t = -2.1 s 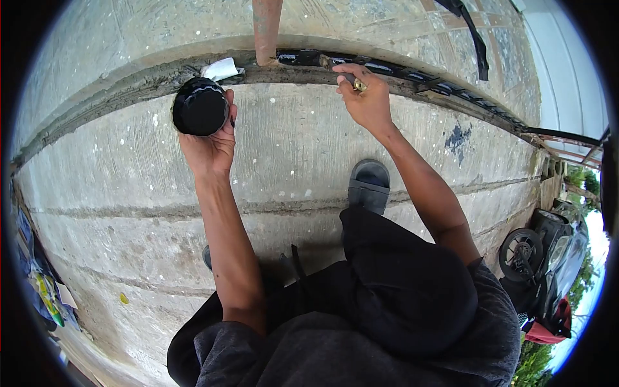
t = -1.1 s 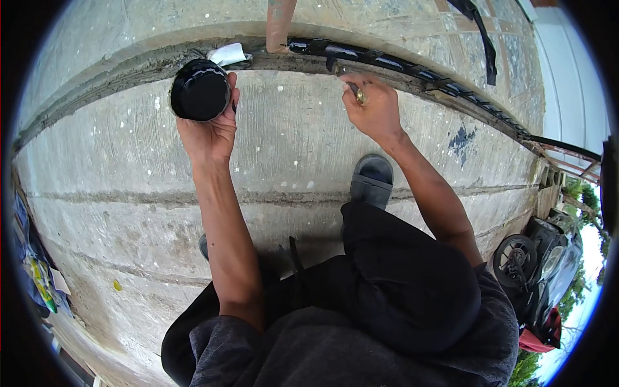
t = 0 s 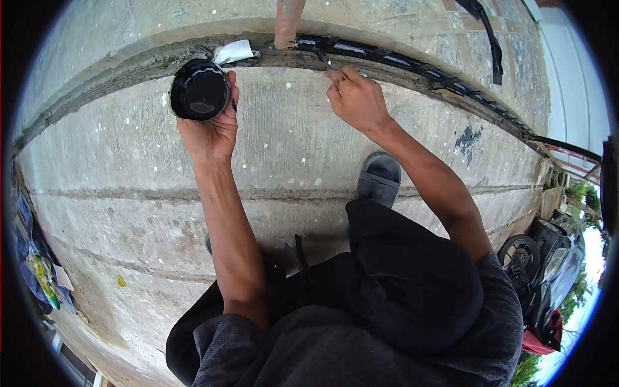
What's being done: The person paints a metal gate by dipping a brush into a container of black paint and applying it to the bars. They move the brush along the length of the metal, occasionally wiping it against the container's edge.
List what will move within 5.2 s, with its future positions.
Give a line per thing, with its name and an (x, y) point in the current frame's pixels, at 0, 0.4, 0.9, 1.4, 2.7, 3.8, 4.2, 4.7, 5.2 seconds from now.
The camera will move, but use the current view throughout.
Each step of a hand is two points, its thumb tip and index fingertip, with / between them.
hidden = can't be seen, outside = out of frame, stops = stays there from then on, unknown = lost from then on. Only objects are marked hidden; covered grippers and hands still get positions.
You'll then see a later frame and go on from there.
small black paint container: (200, 90) (205, 89) (231, 94) (224, 70) (270, 95) (156, 101) (159, 103) (147, 111) (131, 124)
paintbrush with gray and yellow handle: (330, 66) (324, 24) (340, 8) (369, 23) (441, 45) (422, 95) (393, 87) (408, 91) (350, 69)
left hand: (180, 91)/(202, 70) (185, 89)/(208, 69) (215, 86)/(242, 66) (211, 59)/(239, 40) (259, 80)/(287, 67) (144, 103)/(165, 66) (150, 103)/(170, 68) (136, 113)/(158, 74) (124, 123)/(138, 87)
right hand: (334, 84)/(329, 75) (337, 10)/(336, 16) outside/(353, 3) (380, 5)/(376, 13) (456, 30)/(453, 36) (422, 113)/(424, 105) (397, 106)/(402, 94) (403, 103)/(408, 99) (353, 98)/(358, 80)

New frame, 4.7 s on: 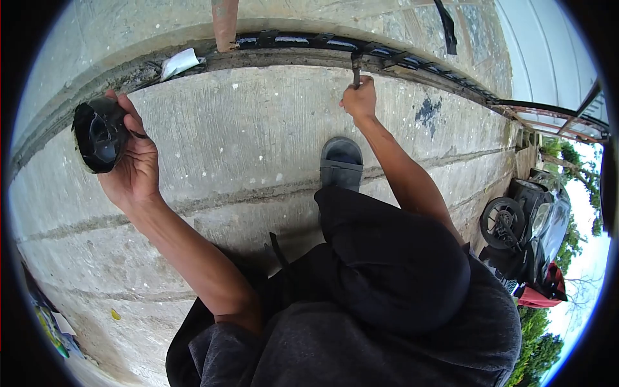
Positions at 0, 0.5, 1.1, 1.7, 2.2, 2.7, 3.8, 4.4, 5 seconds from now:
small black paint container: (100, 134) (88, 150) (92, 148) (89, 156) (86, 163) stops
paintbrush with gray and yellow handle: (357, 72) (293, 60) (276, 77) (250, 52) (240, 74) (252, 57) (257, 62) (281, 64) (291, 57)
left hand: (90, 138)/(105, 96) (81, 150)/(90, 112) (82, 152)/(90, 118) unknown
right hand: (353, 85)/(358, 80) (299, 88)/(303, 69) (285, 92)/(286, 91) (252, 66)/(251, 73) (246, 91)/(249, 96) (258, 65)/(258, 75) (270, 75)/(275, 80) (290, 76)/(294, 80) (296, 69)/(296, 75)

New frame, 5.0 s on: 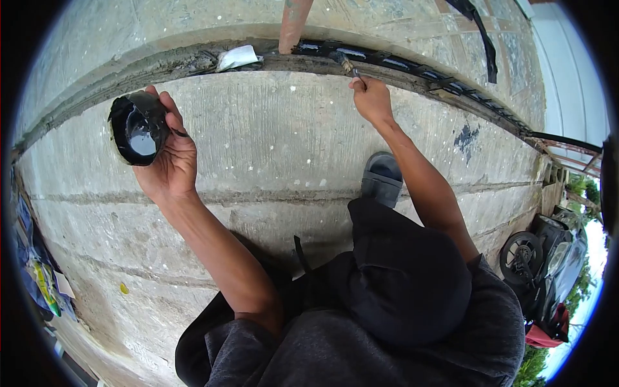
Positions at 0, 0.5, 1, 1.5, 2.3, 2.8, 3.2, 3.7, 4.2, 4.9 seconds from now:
small black paint container: (138, 128) (141, 125) (145, 118) (153, 106) (190, 83) (240, 88) (256, 96) (227, 129) (290, 89) (320, 95)
paintbrush with gray and yellow handle: (350, 70) (353, 68) (349, 68) (386, 70) (389, 86) (456, 52) (385, 24) (359, 37) (450, 45) (416, 16)
left hand: (126, 130)/(140, 96) (129, 126)/(141, 91) (132, 120)/(147, 86) (139, 106)/(152, 75) (175, 77)/(196, 49) (222, 77)/(251, 54) (235, 84)/(261, 60) (200, 124)/(232, 93) (263, 61)/(313, 52) (277, 70)/(342, 72)
right hand: (354, 81)/(353, 87) (359, 75)/(359, 77) (359, 80)/(355, 85) (406, 82)/(404, 80) (409, 99)/(402, 89) (478, 64)/(466, 52) (389, 22)/(387, 22) (358, 31)/(362, 32) (450, 41)/(444, 44) (424, 14)/(419, 18)

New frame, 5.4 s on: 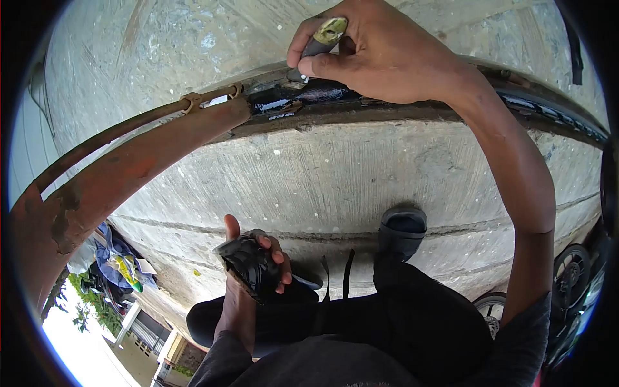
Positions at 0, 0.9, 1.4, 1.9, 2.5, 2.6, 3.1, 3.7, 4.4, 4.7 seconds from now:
small black paint container: (250, 265) (246, 257) (244, 256) (244, 257) (245, 259) (244, 258) (239, 250) (233, 264) (236, 265) (238, 267)
paintbrush with gray and yellow handle: (315, 52) (248, 58) (243, 51) (255, 53) (330, 20) (347, 26) (372, 31) (338, 22) (391, 27) (473, 27)
right hand: (313, 60)/(320, 65) (291, 62)/(299, 67) (277, 60)/(286, 63) (278, 59)/(285, 65) (374, 28)/(379, 43) (383, 27)/(390, 41) (399, 28)/(408, 49) (384, 30)/(396, 46) (417, 36)/(435, 52) (488, 35)/(477, 43)

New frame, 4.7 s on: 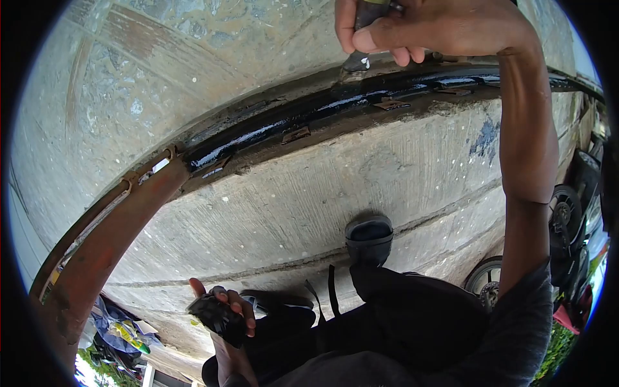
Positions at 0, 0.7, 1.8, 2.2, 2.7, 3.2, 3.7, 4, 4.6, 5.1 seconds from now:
small black paint container: (219, 316) (225, 331) (220, 301) (218, 299) (218, 302) (223, 306) (225, 310) (227, 306) (228, 305) (226, 319)
paintbrush with gray and yellow handle: (364, 34) (423, 69) (416, 45) (414, 28) (475, 40) (463, 57) (471, 59) (474, 55) (518, 63) (443, 54)
left hand: (189, 280)/(215, 296) (194, 295)/(221, 316) (193, 266)/(219, 275) (193, 264)/(218, 271) (192, 267)/(217, 276) (196, 269)/(224, 280) (196, 272)/(226, 284) (198, 269)/(228, 281) (200, 267)/(231, 278) (194, 279)/(225, 294)
right hand: (382, 38)/(374, 49) (427, 79)/(421, 83) (422, 53)/(410, 58) (422, 26)/(412, 28) (477, 48)/(468, 43) (473, 73)/(462, 73) (479, 69)/(471, 71) (479, 69)/(471, 69) (518, 66)/(515, 66) (455, 34)/(456, 43)

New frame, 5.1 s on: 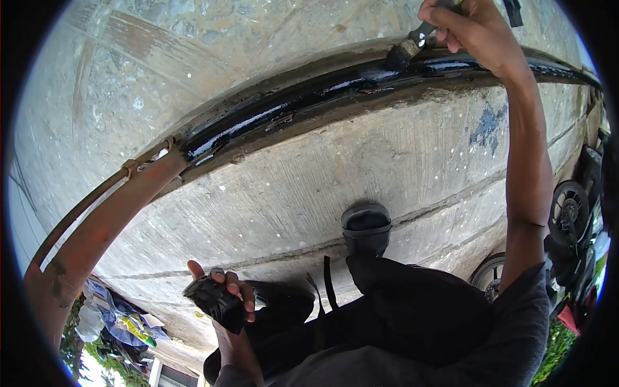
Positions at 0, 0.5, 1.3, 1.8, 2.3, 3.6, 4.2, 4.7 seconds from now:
small black paint container: (216, 302) (203, 285) (192, 267) (204, 261) (207, 243) (192, 224) (178, 245) (170, 249)
paintbrush with gray and yellow handle: (422, 34) (220, 129) (185, 348) (215, 339) (225, 288) (212, 219) (163, 170) (170, 154)
left hand: (189, 263)/(213, 275) (173, 283)/(193, 248) (166, 269)/(179, 253) (178, 262)/(189, 249) (180, 245)/(196, 230) (175, 222)/(184, 205) (163, 243)/(169, 225) (155, 250)/(160, 231)
right hand: (432, 12)/(435, 22) (226, 115)/(229, 118) (189, 365)/(177, 355) (222, 339)/(207, 337) (237, 303)/(228, 279) (240, 219)/(223, 197) (159, 162)/(166, 158) (164, 148)/(172, 137)

